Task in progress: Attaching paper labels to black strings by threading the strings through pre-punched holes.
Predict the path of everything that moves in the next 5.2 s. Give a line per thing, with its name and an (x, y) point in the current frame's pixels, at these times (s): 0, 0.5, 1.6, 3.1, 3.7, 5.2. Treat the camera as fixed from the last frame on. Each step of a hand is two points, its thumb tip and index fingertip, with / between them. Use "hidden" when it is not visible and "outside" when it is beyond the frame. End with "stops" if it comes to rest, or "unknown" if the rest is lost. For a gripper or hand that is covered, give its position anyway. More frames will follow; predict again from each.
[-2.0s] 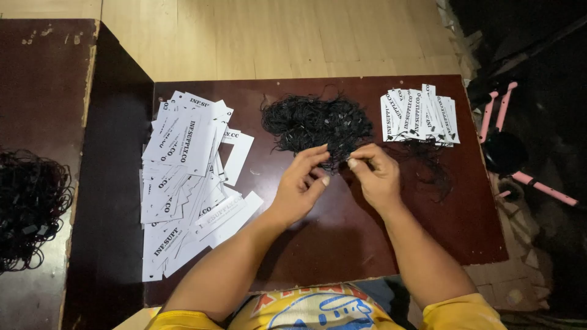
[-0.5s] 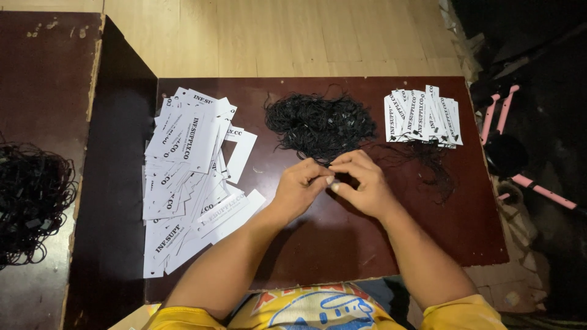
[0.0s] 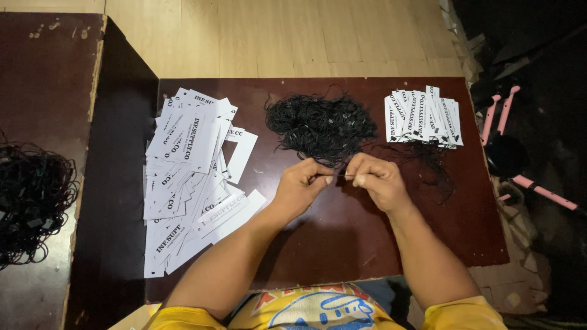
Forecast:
black tag string: (339, 175) (337, 171) (327, 173) (314, 171) (317, 188) (318, 196)
left hand: (330, 177)/(333, 171) (324, 171)/(327, 168) (318, 168)/(319, 165) (308, 169)/(314, 159) (314, 184)/(324, 165) (316, 186)/(327, 163)
right hand: (353, 178)/(355, 187) (359, 185)/(357, 196) (340, 175)/(345, 187) (320, 194)/(320, 181) (316, 192)/(315, 186) (318, 189)/(318, 191)

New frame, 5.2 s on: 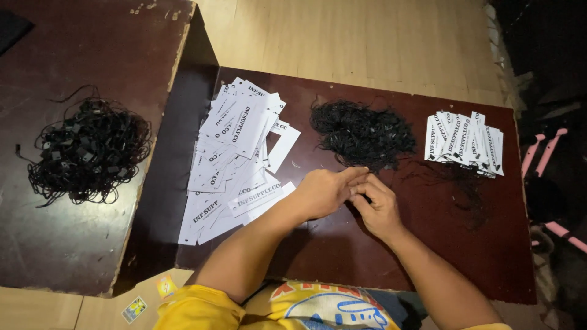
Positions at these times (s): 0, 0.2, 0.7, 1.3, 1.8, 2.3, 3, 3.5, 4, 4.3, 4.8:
white printed paper label: (248, 127) (248, 127) (248, 127) (251, 133) (277, 147) (319, 169) (322, 171) (328, 184) (331, 182) (332, 181) (323, 193)
black tag string: (349, 199) (345, 192) (336, 196) (311, 184) (324, 180) (329, 185) (339, 170) (341, 172) (342, 169) (340, 169) (337, 174)
left hand: (349, 188)/(363, 168) (348, 176)/(354, 162) (286, 154)/(278, 146) (258, 154)/(243, 152) (274, 158)/(271, 155) (317, 177)/(319, 152) (332, 173)/(326, 150) (336, 173)/(341, 166) (339, 180)/(344, 168) (339, 179)/(343, 167) (333, 174)/(339, 171)
right hand: (350, 192)/(350, 194) (351, 191)/(351, 194) (339, 201)/(340, 203) (312, 189)/(314, 192) (327, 181)/(327, 185) (334, 177)/(333, 182) (344, 173)/(345, 180) (345, 170)/(345, 178) (345, 171)/(345, 177) (344, 172)/(345, 177) (339, 175)/(341, 180)

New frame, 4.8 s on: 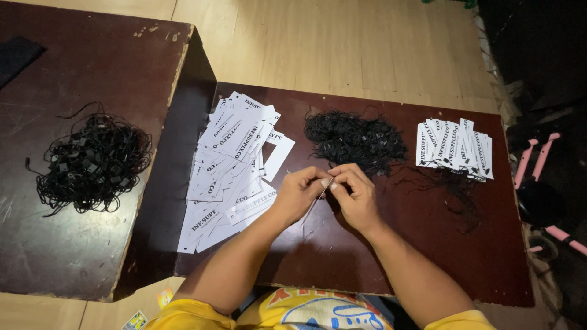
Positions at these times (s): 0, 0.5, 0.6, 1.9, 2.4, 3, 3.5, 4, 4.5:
white printed paper label: (316, 199) (319, 195) (319, 195) (314, 201) (308, 189) (339, 155) (342, 151) (346, 146) (314, 171)
black tag string: (330, 181) (328, 181) (328, 181) (325, 181) (316, 176) (337, 185) (335, 185) (336, 189) (347, 180)
left hand: (327, 181)/(332, 178) (326, 182)/(326, 183) (325, 181)/(325, 184) (316, 174)/(317, 178) (301, 160)/(301, 163) (329, 184)/(327, 176) (326, 181)/(323, 189) (325, 185)/(321, 188) (331, 201)/(329, 202)
right hand: (332, 181)/(334, 187) (329, 185)/(329, 189) (328, 186)/(329, 189) (329, 186)/(331, 182) (330, 188)/(328, 187) (350, 170)/(354, 165) (353, 166)/(356, 164) (350, 170)/(356, 163) (365, 163)/(365, 164)

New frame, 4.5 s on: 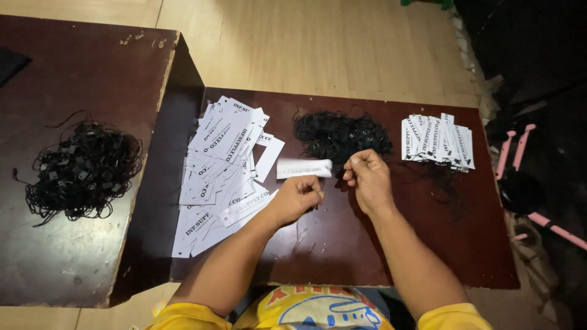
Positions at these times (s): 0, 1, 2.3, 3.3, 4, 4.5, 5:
white printed paper label: (304, 169) (307, 178) (370, 159) (445, 156) (461, 146) (464, 144) (464, 142)
black tag string: (336, 176) (322, 206) (344, 188) (395, 179) (417, 172) stops
left hand: (322, 197)/(320, 198) (320, 210)/(314, 213) (331, 199)/(330, 195) (335, 203)/(339, 191) (333, 199)/(338, 190) stops
right hand: (353, 159)/(353, 160) (324, 202)/(317, 191) (361, 175)/(361, 171) (431, 173)/(438, 166) (454, 165)/(466, 157) (448, 163)/(456, 153) (450, 160)/(454, 153)

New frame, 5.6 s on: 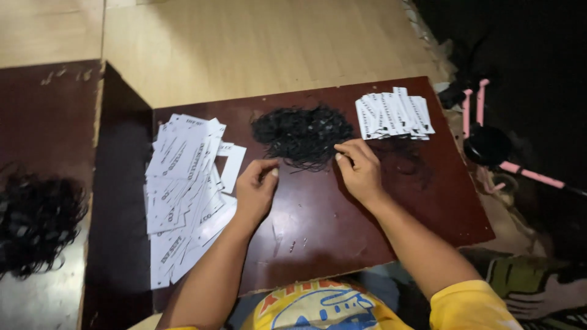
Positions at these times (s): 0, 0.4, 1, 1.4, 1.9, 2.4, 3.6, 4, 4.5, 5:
black tag string: hidden hidden hidden hidden hidden hidden (333, 160) (342, 153) (339, 157) (351, 147)
left hand: (275, 171)/(277, 162) (290, 181)/(292, 168) (293, 182)/(293, 172) (317, 198)/(316, 188) (323, 208)/(322, 178) (315, 195)/(314, 174) (329, 178)/(328, 153) (334, 176)/(333, 164) (327, 165)/(323, 153) (323, 156)/(324, 154)
right hand: (338, 153)/(335, 147) (336, 158)/(333, 154) (336, 160)/(335, 154) (341, 159)/(336, 157) (336, 163)/(335, 159) (333, 165)/(336, 161) (339, 157)/(339, 156) (355, 150)/(355, 148) (353, 154)/(350, 150) (373, 145)/(371, 142)

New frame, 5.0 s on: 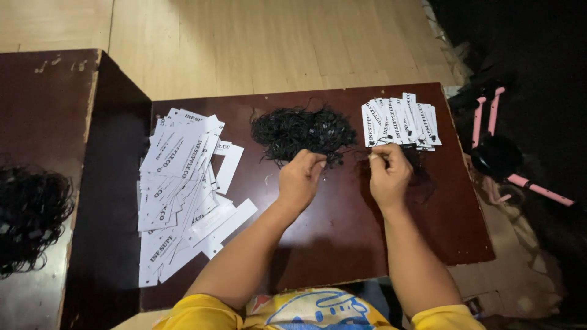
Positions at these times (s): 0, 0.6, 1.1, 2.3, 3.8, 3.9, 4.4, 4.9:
black tag string: (353, 156) (365, 154) (359, 152) (317, 181) (292, 198) (289, 198) (282, 193) (277, 198)
left hand: (324, 163)/(325, 161) (319, 163)/(320, 162) (301, 155)/(303, 152) (281, 182)/(284, 176) (293, 193)/(297, 169) (291, 191)/(294, 168) (278, 180)/(278, 160) (197, 161)/(181, 159)
right hand: (376, 155)/(374, 152) (395, 152)/(392, 147) (390, 155)/(385, 149) (342, 187)/(335, 184) (294, 200)/(294, 196) (291, 198)/(293, 196) (282, 191)/(285, 197) (277, 193)/(278, 199)

